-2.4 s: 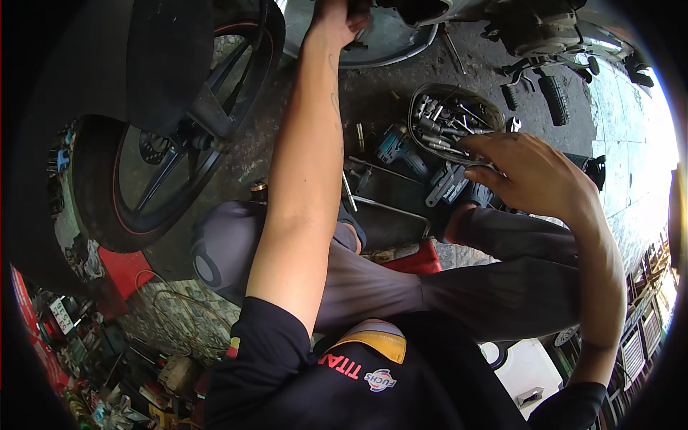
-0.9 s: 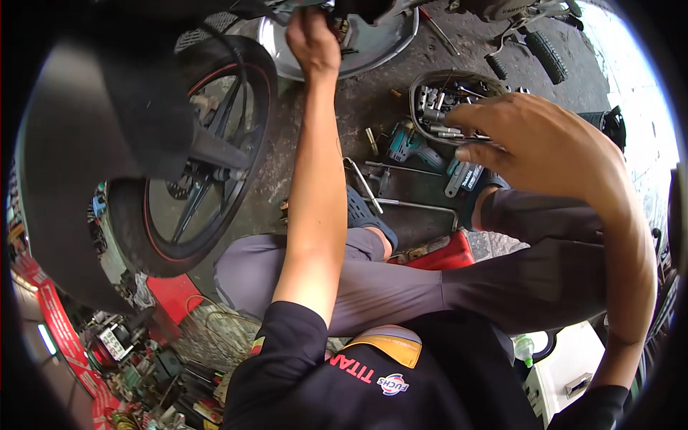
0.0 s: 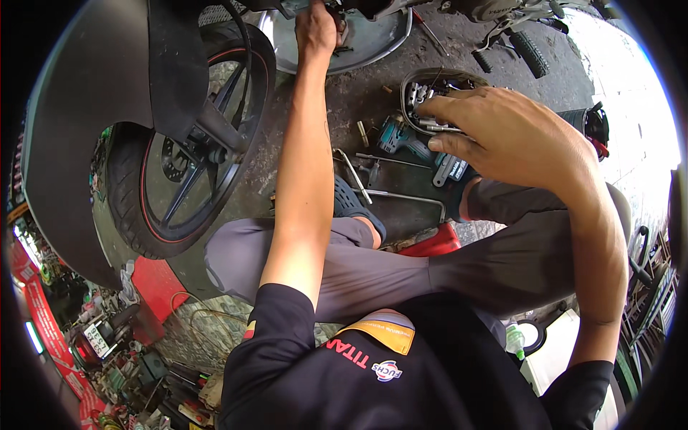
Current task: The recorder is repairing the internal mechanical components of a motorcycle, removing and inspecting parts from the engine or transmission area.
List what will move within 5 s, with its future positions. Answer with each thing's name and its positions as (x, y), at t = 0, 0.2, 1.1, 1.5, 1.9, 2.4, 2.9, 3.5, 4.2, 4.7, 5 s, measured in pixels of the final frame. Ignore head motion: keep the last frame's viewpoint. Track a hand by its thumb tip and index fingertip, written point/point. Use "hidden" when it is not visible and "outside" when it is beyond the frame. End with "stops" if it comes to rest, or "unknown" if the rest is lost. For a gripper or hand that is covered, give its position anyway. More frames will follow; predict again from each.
left hand: outside/(342, 14) outside/(346, 18) outside/(341, 14) outside/(331, 5) outside outside outside outside (300, 24)/(324, 25) (305, 15)/(317, 8) outside
right hand: (444, 144)/(436, 111) (444, 144)/(437, 112) (439, 146)/(434, 116) (439, 145)/(432, 112) (442, 147)/(436, 118) (445, 145)/(439, 116) (447, 144)/(441, 116) (448, 145)/(443, 117) (454, 156)/(446, 126) (471, 156)/(465, 127) (471, 154)/(465, 125)

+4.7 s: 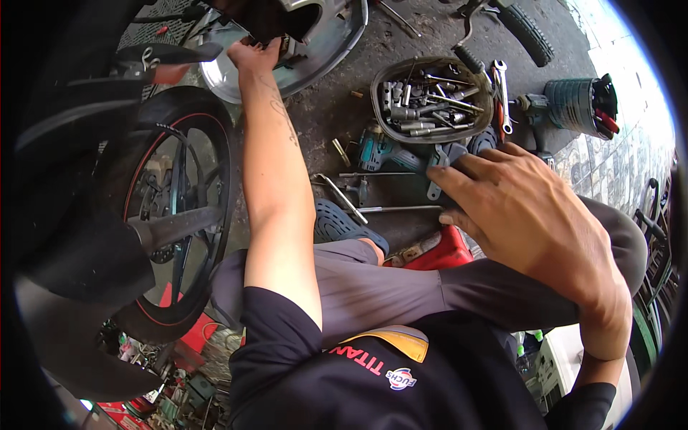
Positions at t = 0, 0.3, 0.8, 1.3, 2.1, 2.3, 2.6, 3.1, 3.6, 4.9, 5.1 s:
left hand: (241, 34)/(253, 20) (217, 20)/(237, 1) (232, 13)/(244, 5) outside/(243, 5) outside outside outside outside outside (236, 52)/(237, 57) (223, 45)/(235, 40)
right hand: (462, 217)/(454, 174) (462, 217)/(454, 173) (432, 216)/(422, 178) (418, 217)/(415, 188) (408, 211)/(404, 181) (407, 211)/(401, 181) (410, 206)/(406, 180) (405, 208)/(408, 178) (405, 206)/(404, 176) (516, 214)/(513, 169) (494, 245)/(496, 197)

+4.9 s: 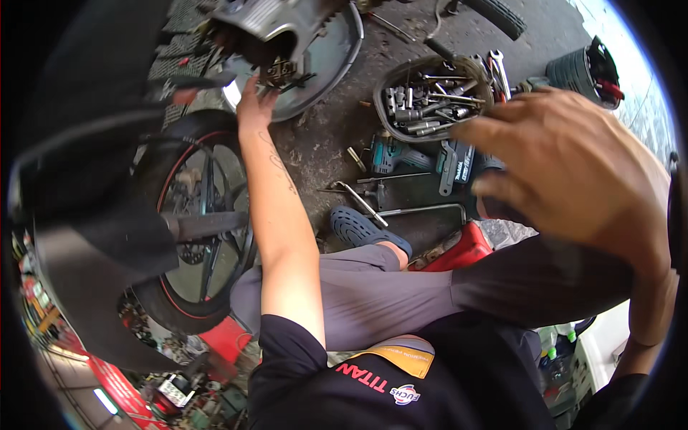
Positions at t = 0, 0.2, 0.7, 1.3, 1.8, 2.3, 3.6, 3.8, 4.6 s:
red-handled screwdriver: (387, 24) (387, 24) (387, 24) (387, 24) (387, 24) (387, 24) (388, 25) (392, 27) (389, 43)
left hand: (252, 77)/(255, 81) (240, 71)/(251, 66) (238, 68)/(252, 61) (271, 56)/(262, 60) (264, 70)/(269, 68) (277, 43)/(263, 49) (259, 56)/(250, 61) (260, 62)/(252, 66) (266, 53)/(259, 54)
right hand: (493, 178)/(483, 135) (476, 214)/(471, 166) (456, 215)/(449, 168) (461, 200)/(449, 148) (445, 125)/(439, 87) (430, 140)/(429, 100) (402, 47)/(407, 35) (408, 36)/(417, 25) (448, 57)/(439, 65)

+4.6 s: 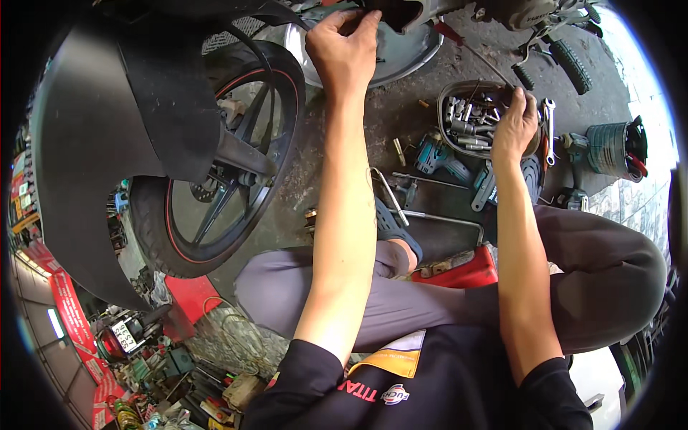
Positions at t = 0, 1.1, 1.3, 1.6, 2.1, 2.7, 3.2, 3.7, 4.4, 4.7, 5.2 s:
red-handled screwdriver: (478, 56) (406, 190) (408, 188) (386, 117) hidden hidden hidden hidden hidden (348, 99) (422, 180)
left hand: (378, 14)/(367, 13) (375, 12)/(360, 13) (374, 10)/(361, 14) (375, 15)/(366, 17) (373, 23)/(362, 17) (374, 32)/(365, 23) (378, 24)/(368, 21) (380, 12)/(370, 15) (378, 15)/(369, 15) (384, 16)/(373, 16) (385, 16)/(373, 12)
right hand: (521, 88)/(509, 92) (414, 143)/(399, 153) (387, 143)/(380, 149) (372, 129)/(373, 135) (361, 74)/(359, 64) (369, 64)/(366, 55) (359, 76)/(364, 64) (350, 71)/(354, 62) (353, 64)/(359, 59) (357, 82)/(358, 75) (407, 166)/(417, 166)

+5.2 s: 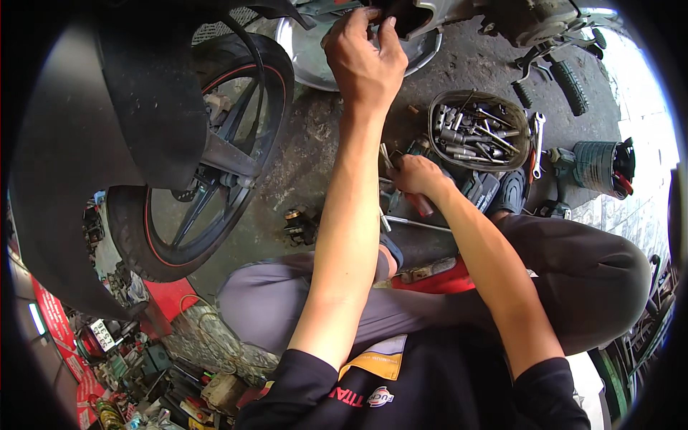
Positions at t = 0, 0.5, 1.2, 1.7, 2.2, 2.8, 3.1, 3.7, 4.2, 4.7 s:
red-handled screwdriver: (409, 187) (451, 80) (452, 81) (451, 79) (455, 74) (438, 143) (440, 116) (449, 69) (447, 67) (454, 78)
left hand: (390, 19)/(378, 13) (390, 18)/(382, 14) (399, 19)/(379, 10) (396, 17)/(380, 10) (404, 27)/(399, 29) (398, 16)/(386, 16) (397, 19)/(382, 15) (402, 6)/outside (405, 14)/(389, 12) (401, 20)/(390, 22)
right hand: (393, 172)/(402, 171) (449, 82)/(455, 93) (443, 68)/(448, 84) (442, 65)/(445, 87) (444, 66)/(450, 82) (435, 146)/(441, 145) (433, 128)/(435, 131) (437, 54)/(439, 59) (435, 50)/(433, 60) (447, 78)/(448, 76)

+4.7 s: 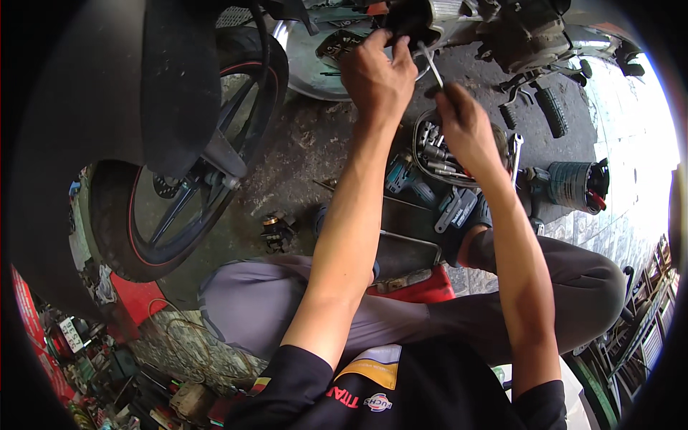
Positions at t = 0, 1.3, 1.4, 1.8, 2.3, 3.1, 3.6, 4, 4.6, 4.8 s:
red-handled screwdriver: (446, 97) (450, 118) (444, 103) (446, 98) (429, 142) (449, 105) (431, 125) (431, 165) (432, 204) (432, 205)
left hand: (407, 38)/(395, 39) (413, 34)/(401, 33) (413, 31)/(403, 26) (411, 33)/(406, 27) (430, 28)/(416, 17) (417, 22)/(409, 20) (417, 33)/(400, 35) (412, 38)/(401, 40) (416, 36)/(400, 34) (412, 28)/(400, 30)
right hand: (441, 97)/(440, 95) (444, 116)/(439, 114) (437, 93)/(433, 89) (436, 81)/(430, 86) (425, 73)/(416, 67) (440, 71)/(433, 77) (419, 99)/(422, 99) (422, 153)/(423, 150) (419, 200)/(424, 193) (423, 203)/(425, 192)

